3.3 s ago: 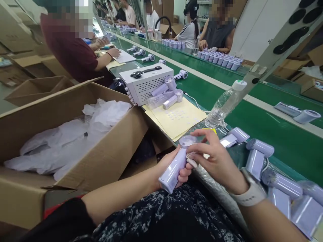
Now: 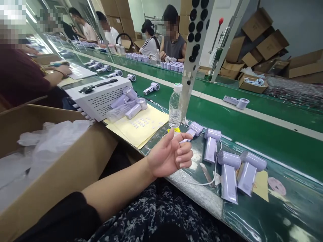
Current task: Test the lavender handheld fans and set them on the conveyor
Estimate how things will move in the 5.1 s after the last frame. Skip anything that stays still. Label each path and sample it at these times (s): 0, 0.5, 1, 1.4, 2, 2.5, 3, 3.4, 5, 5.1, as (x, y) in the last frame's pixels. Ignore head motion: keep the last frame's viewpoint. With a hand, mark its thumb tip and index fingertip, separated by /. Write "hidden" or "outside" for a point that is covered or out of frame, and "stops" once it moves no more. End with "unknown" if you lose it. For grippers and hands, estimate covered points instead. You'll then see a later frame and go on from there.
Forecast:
lavender handheld fan: (229, 175) (229, 175) (229, 170) (230, 169) (183, 153) (124, 144) (129, 156) (134, 158) hidden (130, 161)
lavender handheld fan: (249, 171) (248, 164) (248, 166) (249, 165) (199, 141) (124, 151) hidden hidden hidden hidden
off-white wiping cloth: hidden (170, 140) (170, 140) (172, 138) (168, 137) (161, 137) (150, 143) (162, 150) (159, 148) (162, 153)
left hand: (181, 128)/(191, 139) (161, 152)/(166, 139) (180, 160)/(180, 143) (174, 143)/(170, 148) (186, 159)/(193, 151) (134, 139)/(144, 143) (163, 165)/(163, 146) (166, 171)/(165, 158) unknown

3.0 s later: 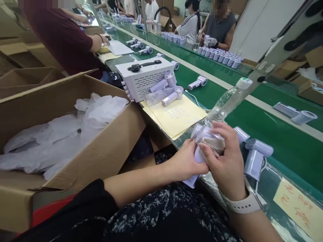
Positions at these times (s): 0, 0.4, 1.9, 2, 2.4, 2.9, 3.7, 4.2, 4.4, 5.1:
lavender handheld fan: (200, 155) (209, 159) hidden (193, 157) (185, 146) (202, 133) (229, 138) (229, 149) (222, 145) (200, 139)
lavender handheld fan: hidden hidden hidden hidden hidden (221, 133) (258, 142) (271, 150) (257, 146) hidden
off-white wiping cloth: (213, 143) (223, 154) (207, 148) (209, 154) (222, 134) hidden hidden hidden hidden (201, 128)
white charging cable: (234, 194) (234, 194) (234, 194) (234, 194) (234, 194) (258, 194) (261, 197) (259, 191) (259, 192) (222, 171)
left hand: (212, 167)/(208, 145) (217, 176)/(210, 159) unknown
right hand: (206, 143)/(211, 133) (211, 153)/(217, 125) (200, 149)/(206, 122) (206, 151)/(206, 128) (219, 142)/(228, 125) (213, 167)/(210, 170) (234, 179)/(225, 189) (235, 173)/(225, 190) (232, 172)/(221, 182) (274, 174)/(250, 162)

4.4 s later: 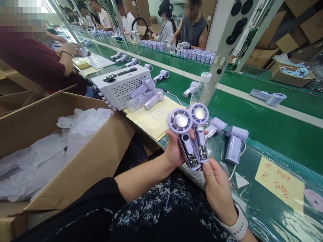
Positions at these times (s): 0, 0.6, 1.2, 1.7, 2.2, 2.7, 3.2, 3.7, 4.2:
lavender handheld fan: (200, 130) (225, 143) (244, 155) (249, 154) (223, 148) (213, 142) (236, 149) (232, 151) (250, 155)
white charging cable: (233, 173) (200, 161) (200, 161) (200, 161) (200, 161) (200, 161) (200, 161) hidden hidden
left hand: (167, 124)/(191, 138) (185, 134)/(181, 134) (178, 124)/(180, 117) (155, 118)/(156, 119) (210, 151)/(205, 150) (220, 157)/(203, 152) (202, 148)/(199, 144) (213, 150)/(209, 151) (157, 129)/(154, 136)
right hand: (204, 160)/(199, 171) (233, 153)/(216, 147) (263, 167)/(237, 154) (269, 165)/(245, 152) (208, 160)/(211, 146) (194, 161)/(207, 139) (249, 153)/(227, 144) (245, 153)/(227, 141) (266, 159)/(246, 147)

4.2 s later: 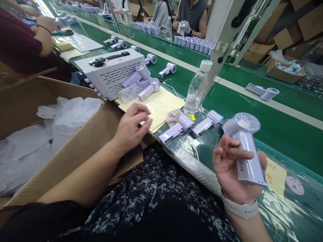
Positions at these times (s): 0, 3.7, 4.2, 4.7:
lavender handheld fan: (245, 147) hidden hidden (204, 144)
left hand: (153, 120)/(150, 127) (107, 148)/(104, 144) unknown

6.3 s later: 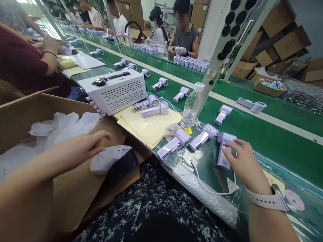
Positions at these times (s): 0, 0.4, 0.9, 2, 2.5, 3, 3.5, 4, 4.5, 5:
lavender handheld fan: (174, 144) (174, 144) (186, 146) (180, 143) (175, 140) (177, 139) (179, 143) (172, 141) (163, 131) (141, 141)
lavender handheld fan: (226, 149) (226, 146) (216, 136) (196, 137) (190, 136) (192, 136) (193, 138) (190, 137) (176, 127) (158, 143)
off-white wiping cloth: (173, 131) (173, 131) hidden hidden hidden hidden hidden hidden hidden (174, 142)
white charging cable: (220, 194) (220, 194) (220, 194) (233, 174) (228, 173) (228, 172) (225, 171) (227, 172) (227, 171) (225, 166)
left hand: (105, 141)/(105, 137) (158, 133)/(155, 131) (182, 142)/(192, 146) (165, 138)/(183, 146) (159, 137)/(184, 146) (162, 134)/(185, 146) (165, 140)/(187, 148) (156, 136)/(182, 148) (150, 126)/(169, 135) (131, 126)/(150, 148)
right hand: (224, 147)/(222, 146) (214, 154)/(216, 147) (214, 155)/(209, 147) (197, 168)/(192, 177) (186, 171)/(185, 184) (184, 172)/(184, 187) (186, 169)/(184, 184) (192, 166)/(190, 181) (190, 165)/(186, 173) (176, 134)/(171, 134)

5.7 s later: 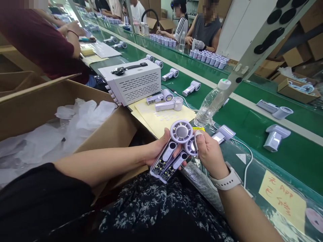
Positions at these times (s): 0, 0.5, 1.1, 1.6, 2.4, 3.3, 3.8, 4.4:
lavender handheld fan: (173, 146) (172, 152) (154, 153) (148, 141) (217, 152) (216, 151) (214, 151) (214, 149)
lavender handheld fan: (184, 155) (183, 168) (163, 165) (163, 142) (266, 173) (249, 172) (244, 172) (250, 174)
lavender handheld fan: (275, 136) (275, 136) (275, 136) (259, 138) (236, 140) stops
left hand: (165, 127)/(174, 157) (173, 130)/(174, 165) (157, 135)/(154, 163) (148, 136)/(163, 141) (230, 176)/(225, 151) (225, 170)/(218, 154) (225, 165)/(216, 158) (223, 164)/(217, 154)
right hand: (195, 133)/(185, 136) (189, 139)/(180, 125) (193, 129)/(193, 121) unknown

